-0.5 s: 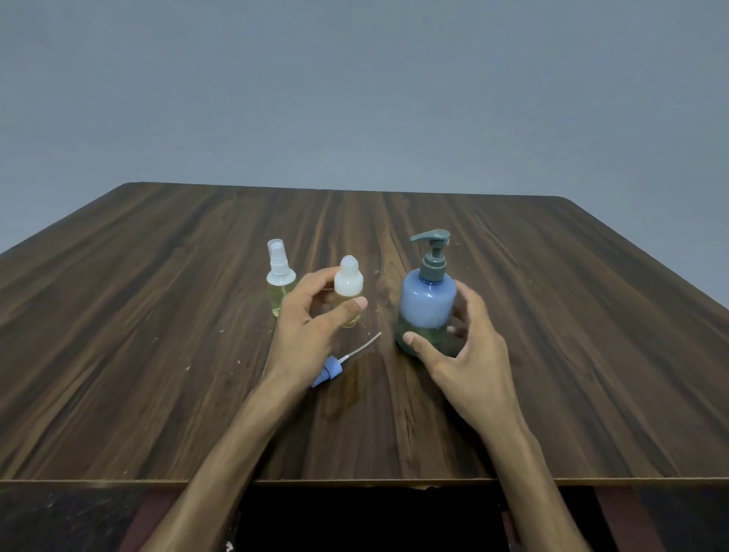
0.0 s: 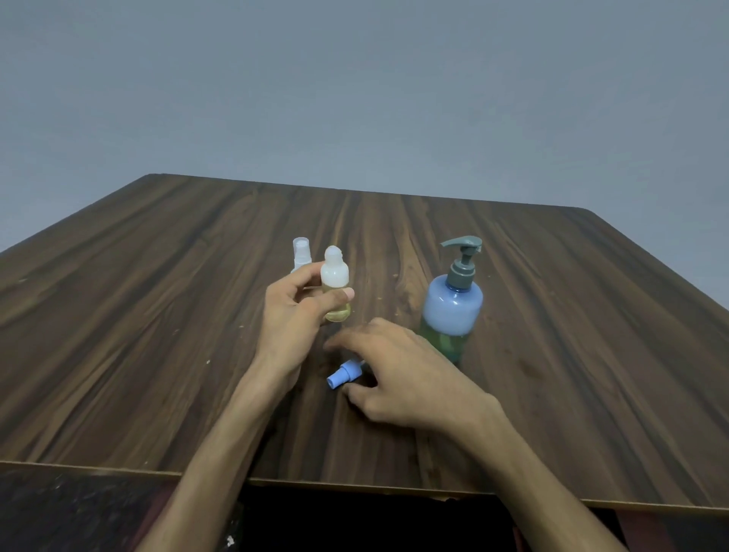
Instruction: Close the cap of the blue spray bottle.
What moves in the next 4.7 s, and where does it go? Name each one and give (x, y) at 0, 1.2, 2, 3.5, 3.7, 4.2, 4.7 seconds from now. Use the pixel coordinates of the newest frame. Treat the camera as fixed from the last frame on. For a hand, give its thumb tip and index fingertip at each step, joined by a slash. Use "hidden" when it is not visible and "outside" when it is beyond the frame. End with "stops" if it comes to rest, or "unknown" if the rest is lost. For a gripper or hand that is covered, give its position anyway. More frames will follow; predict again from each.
small clear bottle with white shoulder: (335, 287) (353, 292) (355, 298) (363, 298) (367, 297) (363, 300) (362, 305)
blue spray cap with dip tube: (346, 373) (369, 217) (360, 257) (366, 256) (371, 259) stops
left hand: (354, 294)/(347, 276) (363, 303)/(361, 272) (370, 304)/(366, 272) (381, 301)/(367, 272) (382, 301)/(370, 276) (382, 304)/(369, 279) (383, 311)/(369, 278)
right hand: (351, 378)/(327, 350) (360, 230)/(367, 216) (359, 257)/(352, 249) (356, 270)/(365, 256) (349, 257)/(398, 260) (355, 269)/(366, 268) (365, 267)/(371, 271)

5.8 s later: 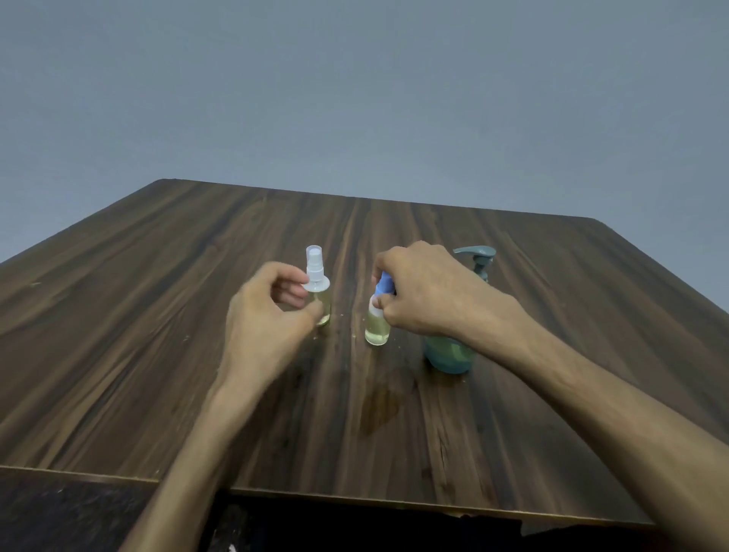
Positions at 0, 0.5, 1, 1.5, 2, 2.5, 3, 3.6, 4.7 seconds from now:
small clear bottle with white shoulder: (378, 319) (386, 326) (392, 328) (394, 326) (398, 326) (396, 325) (396, 325) (397, 323) (407, 313)
blue spray cap with dip tube: (384, 286) (380, 297) (393, 293) (396, 292) (401, 292) (399, 292) (399, 291) (401, 290) (411, 280)
white-capped spray bottle: (317, 286) (339, 296) (365, 310) (365, 311) (365, 311) (364, 311) (370, 308) (372, 307) (381, 297)
blue-green pump bottle: (453, 339) (453, 339) (453, 339) (453, 339) (448, 312) (446, 309) (443, 308) (444, 305) (447, 295)
left hand: (323, 306)/(310, 283) (347, 317)/(346, 290) (368, 336)/(373, 308) (396, 348)/(382, 295) (395, 344)/(389, 305) (394, 353)/(378, 285) (382, 347)/(379, 309) (399, 341)/(388, 305) (401, 300)/(385, 232)
right hand: (381, 295)/(386, 293) (386, 296)/(377, 286) (398, 294)/(381, 290) (469, 304)/(508, 276) (439, 347)/(441, 296) (432, 348)/(440, 285) (425, 340)/(435, 289) (427, 333)/(436, 284) (515, 260)/(504, 281)

